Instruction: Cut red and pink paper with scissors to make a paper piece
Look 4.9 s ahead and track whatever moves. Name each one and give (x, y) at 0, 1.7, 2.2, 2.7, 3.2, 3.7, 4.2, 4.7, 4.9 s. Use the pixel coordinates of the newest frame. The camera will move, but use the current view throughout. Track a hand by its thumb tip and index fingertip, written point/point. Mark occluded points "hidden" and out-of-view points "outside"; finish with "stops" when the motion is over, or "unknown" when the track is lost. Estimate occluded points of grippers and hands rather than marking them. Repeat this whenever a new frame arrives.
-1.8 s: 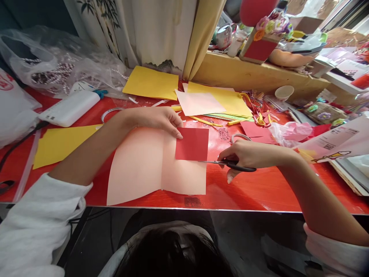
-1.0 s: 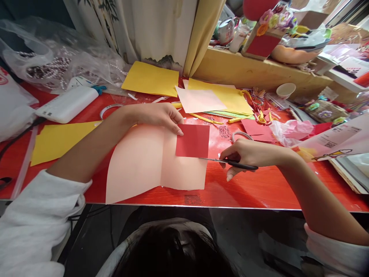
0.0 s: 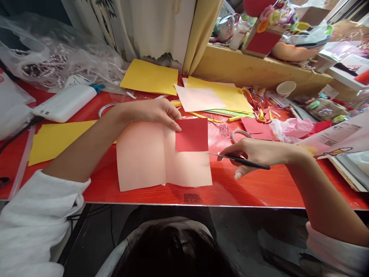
black-handled scissors: (239, 159) (250, 110) (247, 104) (219, 108) (217, 109) (216, 112) (248, 96) (227, 137) (229, 142)
small red paper square: (192, 135) (205, 114) (203, 120) (189, 142) (183, 140) (184, 141) (177, 135) (173, 134) (172, 134)
large creased pink paper sheet: (164, 154) (189, 149) (193, 161) (212, 164) (201, 161) (201, 161) (191, 158) (190, 157) (191, 154)
right hand: (232, 177)/(221, 162) (226, 118)/(228, 111) (225, 123)/(227, 111) (208, 129)/(206, 121) (205, 128)/(203, 119) (204, 130)/(203, 121) (230, 99)/(225, 104) (213, 139)/(210, 141) (216, 144)/(210, 144)

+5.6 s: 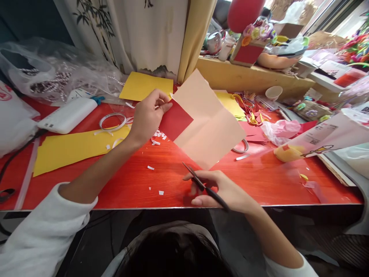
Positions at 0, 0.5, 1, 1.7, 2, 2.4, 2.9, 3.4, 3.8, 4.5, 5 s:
black-handled scissors: (203, 187) (189, 170) (189, 162) (169, 158) stops
small red paper square: (175, 120) (177, 116) (176, 118) (175, 118) (177, 118) (180, 116) (187, 114) (190, 116) stops
large creased pink paper sheet: (205, 119) (214, 107) (216, 111) (205, 105) (207, 105) (210, 99) (211, 102) (191, 97) (190, 96) (186, 97) (184, 97)
left hand: (172, 104)/(169, 106) (168, 102)/(165, 104) (168, 105)/(165, 106) (165, 106)/(163, 108) (166, 106)/(164, 108) (170, 105)/(167, 107) (190, 114)/(189, 113) (192, 118)/(193, 122) (192, 119)/(193, 120) stops
right hand: (192, 203)/(185, 182) (180, 165)/(180, 157) (192, 173)/(186, 147) (176, 143)/(175, 136) (183, 131)/(177, 137) (191, 127)/(184, 134) (200, 125)/(193, 133) (201, 125)/(194, 131) (203, 125)/(197, 131) (204, 124)/(197, 133) (205, 124)/(199, 133)

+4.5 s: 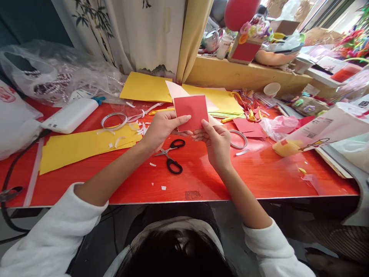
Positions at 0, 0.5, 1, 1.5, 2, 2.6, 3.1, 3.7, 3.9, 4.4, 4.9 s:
black-handled scissors: (171, 155) (171, 155) (171, 155) (171, 155) (171, 155) (171, 155) (171, 155) (171, 157) (181, 163) (212, 151) (211, 156)
small red paper square: (191, 112) (191, 112) (191, 113) (192, 112) (191, 113) (190, 114) (190, 114) (180, 116) (175, 121) (172, 119) (185, 106)
large creased pink paper sheet: (186, 94) (184, 94) (181, 94) (178, 95) (191, 94) (188, 97) (187, 96) (186, 103) (186, 112) (186, 111) (217, 78)
left hand: (195, 116)/(193, 120) (194, 116)/(193, 119) (193, 116)/(194, 119) (193, 115)/(193, 118) (192, 115)/(192, 119) (191, 116)/(191, 120) (191, 117)/(191, 120) (182, 119)/(177, 124) (178, 124)/(172, 127) (173, 123)/(173, 123) (183, 111)/(185, 107)
right hand: (203, 120)/(197, 129) (205, 120)/(198, 129) (205, 120)/(198, 130) (212, 118)/(199, 129) (215, 117)/(200, 126) (212, 118)/(199, 128) (204, 122)/(199, 129) (175, 164)/(173, 149) (187, 168)/(186, 165) (211, 162)/(203, 149) (208, 163)/(199, 151)

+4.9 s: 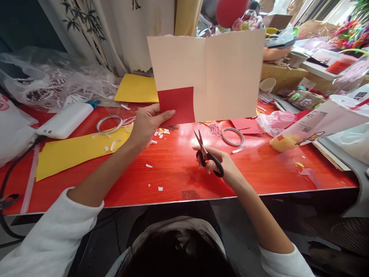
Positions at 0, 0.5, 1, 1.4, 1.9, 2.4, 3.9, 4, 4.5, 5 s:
black-handled scissors: (206, 155) (206, 145) (205, 144) (206, 144) (206, 144) (205, 144) (206, 145) stops
large creased pink paper sheet: (206, 77) (218, 73) (217, 73) (215, 73) (215, 72) (216, 72) (224, 74) (226, 75) (225, 80) (223, 75)
left hand: (175, 111)/(177, 107) (180, 114)/(181, 110) (181, 116)/(181, 112) stops
right hand: (202, 162)/(194, 151) (204, 149)/(193, 139) (203, 150)/(194, 140) (202, 149)/(194, 141) (202, 149)/(195, 143) (199, 148)/(196, 146) (203, 148)/(195, 145) (203, 147)/(195, 145) (205, 149)/(195, 146) (206, 150)/(195, 147)

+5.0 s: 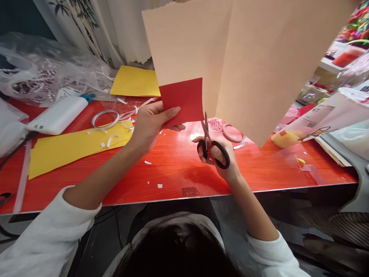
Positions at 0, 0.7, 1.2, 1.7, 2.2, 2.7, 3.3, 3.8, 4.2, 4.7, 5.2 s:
black-handled scissors: (209, 143) (213, 140) (212, 139) (212, 139) (211, 139) (211, 138) (211, 138) (212, 138) (214, 140) (218, 141) (218, 141)
small red paper square: (182, 102) (192, 114) (193, 114) (192, 114) (191, 113) (191, 113) (191, 114) (191, 114) (192, 116) (198, 124) (198, 123)
large creased pink paper sheet: (228, 63) (237, 82) (237, 80) (236, 80) (234, 80) (233, 80) (229, 83) (228, 82) (227, 85) (238, 94) (236, 94)
left hand: (180, 109)/(182, 107) (190, 118)/(191, 119) (190, 119)/(192, 120) (191, 119)/(192, 121) (190, 119)/(192, 120) (190, 119)/(191, 120) (190, 120)/(192, 120) (191, 120)/(192, 121) (191, 121)/(192, 124) (197, 128)/(198, 129) (196, 128)/(197, 130)
right hand: (209, 146)/(196, 143) (213, 140)/(200, 144) (211, 140)/(199, 139) (210, 140)/(200, 139) (207, 141)/(200, 137) (204, 141)/(201, 139) (202, 141)/(203, 145) (203, 140)/(203, 144) (210, 139)/(202, 140) (214, 137)/(209, 152) (212, 138)/(209, 152)

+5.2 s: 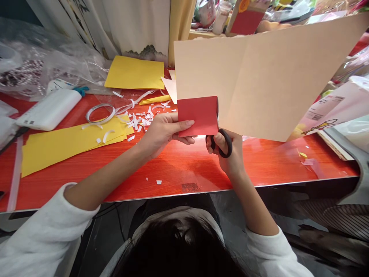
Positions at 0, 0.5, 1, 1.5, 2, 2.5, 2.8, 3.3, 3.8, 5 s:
black-handled scissors: (219, 135) (218, 135) (219, 135) (221, 133) (220, 135) (237, 161) (250, 145) (224, 149) (204, 156) (202, 152)
small red paper square: (198, 116) (197, 116) (198, 116) (196, 116) (192, 116) (182, 124) (177, 128) (170, 135) (166, 137) (168, 131)
large creased pink paper sheet: (241, 82) (237, 83) (238, 83) (238, 86) (228, 91) (202, 115) (201, 138) (197, 144) (193, 150) (192, 147)
left hand: (196, 121)/(197, 124) (197, 122)/(197, 124) (197, 123)/(197, 126) (194, 121)/(196, 122) (190, 120)/(190, 123) (176, 127)/(171, 128) (173, 129)/(164, 129) (167, 135)/(154, 130) (163, 138)/(156, 135) (164, 134)/(163, 133)
right hand: (213, 132)/(210, 147) (210, 132)/(210, 146) (208, 132)/(212, 147) (222, 131)/(212, 146) (225, 133)/(203, 134) (268, 177)/(208, 162) (265, 152)/(220, 140) (223, 149)/(205, 152) (197, 156)/(194, 166) (197, 146)/(193, 159)

